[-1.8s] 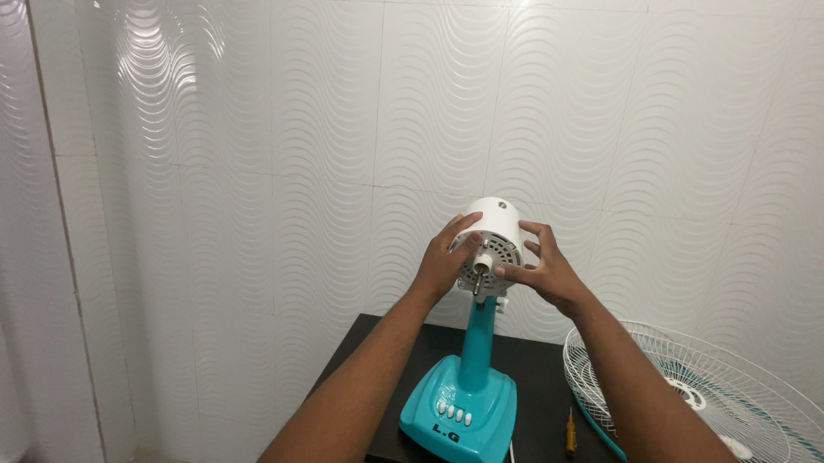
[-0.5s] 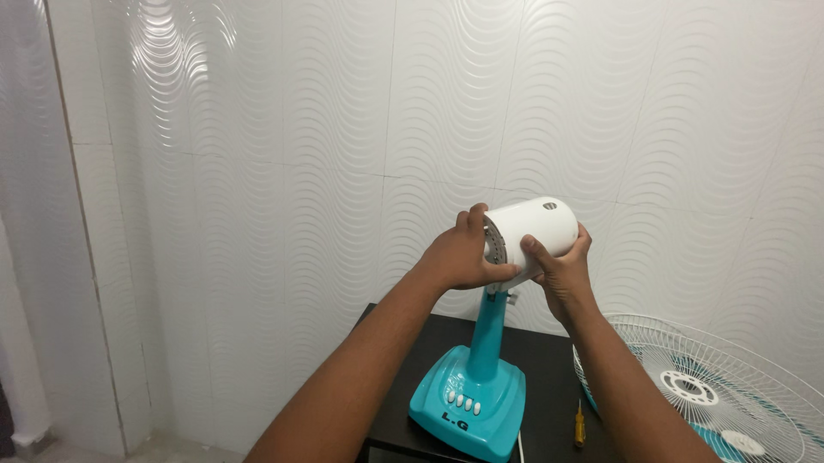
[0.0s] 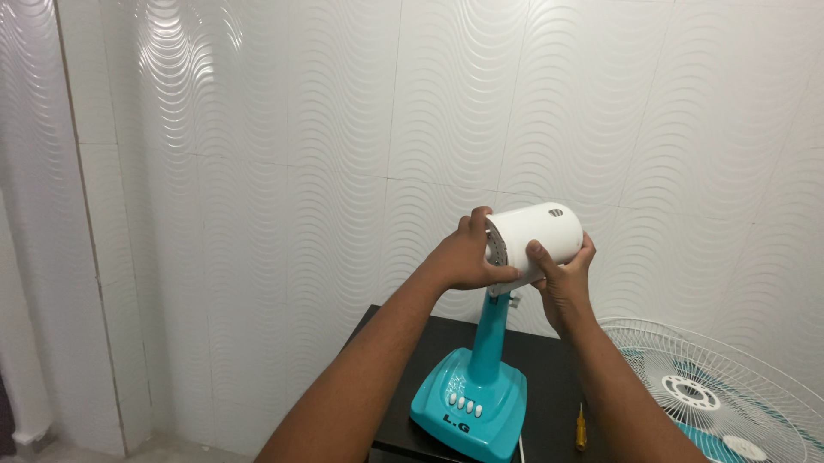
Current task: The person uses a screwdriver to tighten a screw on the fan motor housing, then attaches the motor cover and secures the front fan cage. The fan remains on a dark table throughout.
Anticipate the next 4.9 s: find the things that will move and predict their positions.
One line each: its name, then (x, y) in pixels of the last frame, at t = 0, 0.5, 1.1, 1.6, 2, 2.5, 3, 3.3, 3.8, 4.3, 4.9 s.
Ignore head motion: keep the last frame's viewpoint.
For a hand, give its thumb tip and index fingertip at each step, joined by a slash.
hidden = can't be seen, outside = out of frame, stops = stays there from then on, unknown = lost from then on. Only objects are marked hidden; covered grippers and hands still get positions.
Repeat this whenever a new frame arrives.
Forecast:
left hand: (515, 280)/(481, 207) (515, 281)/(481, 207) (527, 284)/(482, 206) (498, 241)/(475, 211) (484, 240)/(477, 215) (492, 254)/(469, 214) (458, 211)/(443, 219) (470, 213)/(443, 220) (478, 220)/(424, 226) (459, 200)/(438, 209) (456, 198)/(440, 209)
right hand: (531, 244)/(576, 230) (528, 248)/(577, 232) (531, 246)/(581, 236) (541, 233)/(560, 217) (517, 245)/(526, 216) (519, 252)/(528, 224) (521, 252)/(533, 227) (500, 252)/(534, 227) (460, 272)/(535, 217) (469, 275)/(527, 225) (469, 278)/(529, 220)

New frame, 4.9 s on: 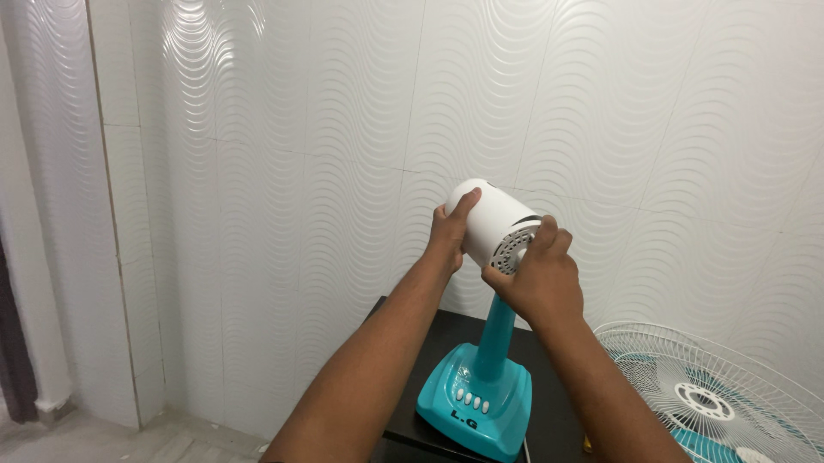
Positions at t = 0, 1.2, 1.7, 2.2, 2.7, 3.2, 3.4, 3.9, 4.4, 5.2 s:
left hand: (477, 191)/(459, 202) (478, 194)/(484, 208) (476, 196)/(485, 210) (474, 191)/(496, 204) (477, 191)/(502, 205) (481, 188)/(507, 205) (485, 187)/(511, 206) (482, 190)/(510, 212) (476, 186)/(497, 205) (541, 248)/(529, 214)
right hand: (488, 273)/(553, 216) (480, 273)/(548, 209) (502, 239)/(547, 210) (503, 239)/(540, 220) (491, 244)/(522, 201) (493, 242)/(519, 209) (494, 242)/(521, 208) (492, 245)/(519, 214) (496, 244)/(522, 210) (532, 246)/(544, 222)

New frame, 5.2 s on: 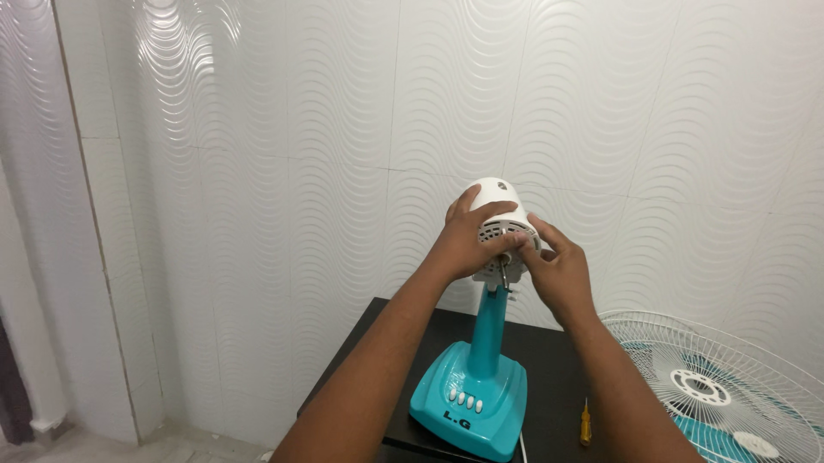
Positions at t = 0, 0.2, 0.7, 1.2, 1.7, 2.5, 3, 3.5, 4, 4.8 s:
left hand: (526, 242)/(514, 208) (526, 242)/(517, 213) (513, 238)/(511, 202) (533, 255)/(509, 201) (539, 251)/(524, 209) (538, 254)/(515, 204) (549, 273)/(520, 203) (551, 274)/(521, 201) (552, 273)/(518, 198) (522, 235)/(523, 199)
right hand: (518, 240)/(530, 216) (521, 236)/(533, 212) (516, 241)/(534, 215) (517, 251)/(533, 219) (557, 215)/(541, 223) (531, 193)/(518, 200) (536, 192)/(518, 201) (541, 192)/(535, 202) (545, 194)/(556, 205) (541, 193)/(554, 191)

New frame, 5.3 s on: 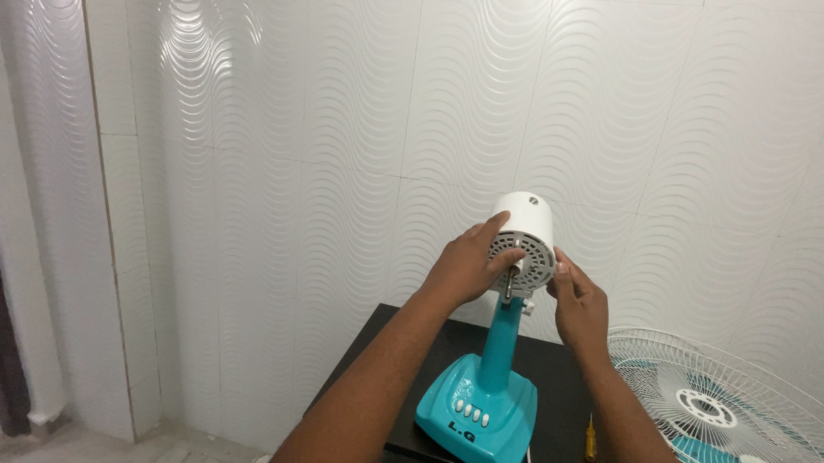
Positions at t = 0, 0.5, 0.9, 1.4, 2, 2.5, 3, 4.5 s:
left hand: (523, 253)/(503, 214) (484, 264)/(485, 251) (487, 283)/(491, 276) (527, 306)/(491, 243) (551, 332)/(489, 274) (541, 301)/(493, 258) (552, 303)/(483, 274) (496, 400)/(478, 365)
right hand: (561, 263)/(553, 249) (537, 286)/(548, 291) (512, 351)/(524, 341) (493, 412)/(519, 383) (497, 412)/(519, 384) (496, 414)/(518, 388) (495, 414)/(516, 388) (506, 414)/(537, 392)

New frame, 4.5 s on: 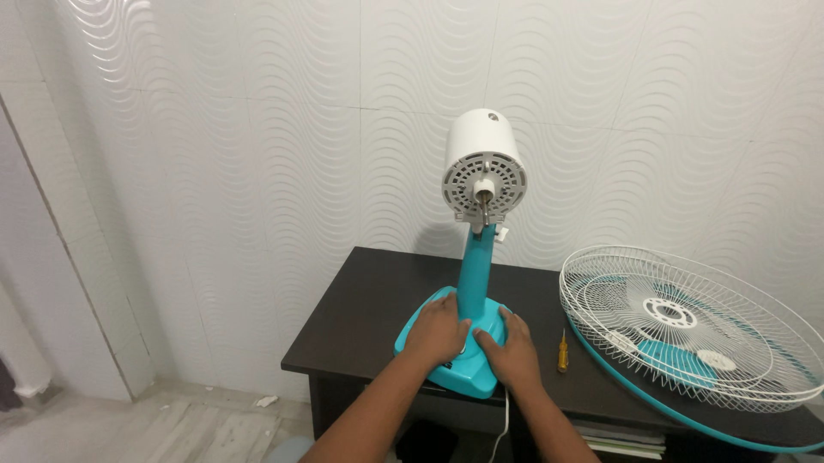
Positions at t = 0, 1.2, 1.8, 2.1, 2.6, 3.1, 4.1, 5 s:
teal table fan body with white motor housing: (476, 258) (475, 259) (477, 258) (475, 259) (478, 259) (478, 255) (446, 263) (406, 285)
left hand: (468, 323)/(449, 293) (445, 346)/(442, 335) (458, 366)/(440, 329) (468, 387)/(443, 336) (476, 347)/(439, 309) (513, 242)/(469, 218) (478, 212)/(458, 200) (474, 296)/(452, 281)
right hand: (478, 334)/(507, 311) (459, 342)/(498, 316) (461, 338)/(497, 312) (467, 338)/(495, 314) (471, 342)/(495, 317) (471, 350)/(487, 316) (478, 375)/(484, 312) (492, 341)/(520, 311)

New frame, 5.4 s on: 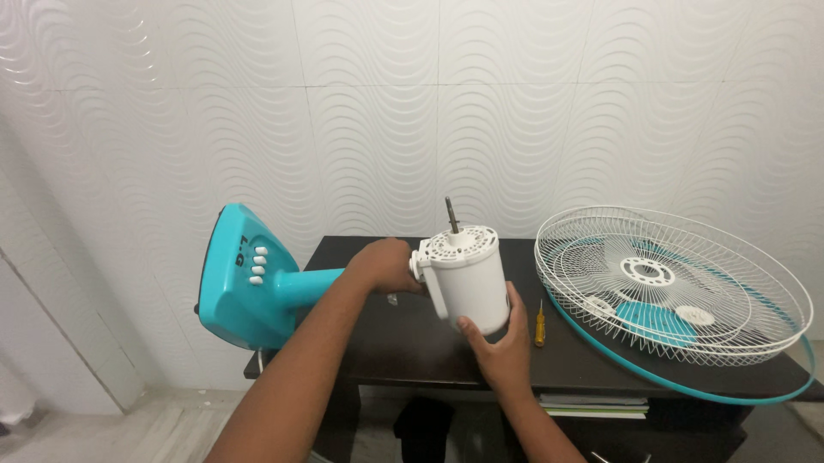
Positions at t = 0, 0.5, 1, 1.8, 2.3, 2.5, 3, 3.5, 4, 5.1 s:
teal table fan body with white motor housing: (357, 284) (356, 301) (367, 303) (360, 305) (363, 304) (363, 304) (364, 306) (363, 305) (345, 312) (335, 306)
white wire rear fan cage: (648, 270) (648, 270) (648, 270) (648, 270) (646, 276) (647, 275) (646, 270) (644, 264) (648, 248) (462, 204)
left hand: (423, 297)/(406, 279) (425, 331)/(413, 308) (429, 342)/(424, 309) (428, 341)/(425, 311) (430, 342)/(428, 313) (431, 342)/(428, 313) (430, 344)/(436, 308) (430, 341)/(431, 313) (417, 334)/(409, 323) (417, 316)/(417, 310)
right hand: (459, 322)/(515, 283) (454, 341)/(501, 287) (461, 329)/(510, 289) (586, 324)/(600, 309) (617, 328)/(624, 330) (621, 315)/(632, 320) (621, 313)/(639, 307) (625, 315)/(644, 312) (628, 317)/(649, 314) (508, 322)/(519, 311)

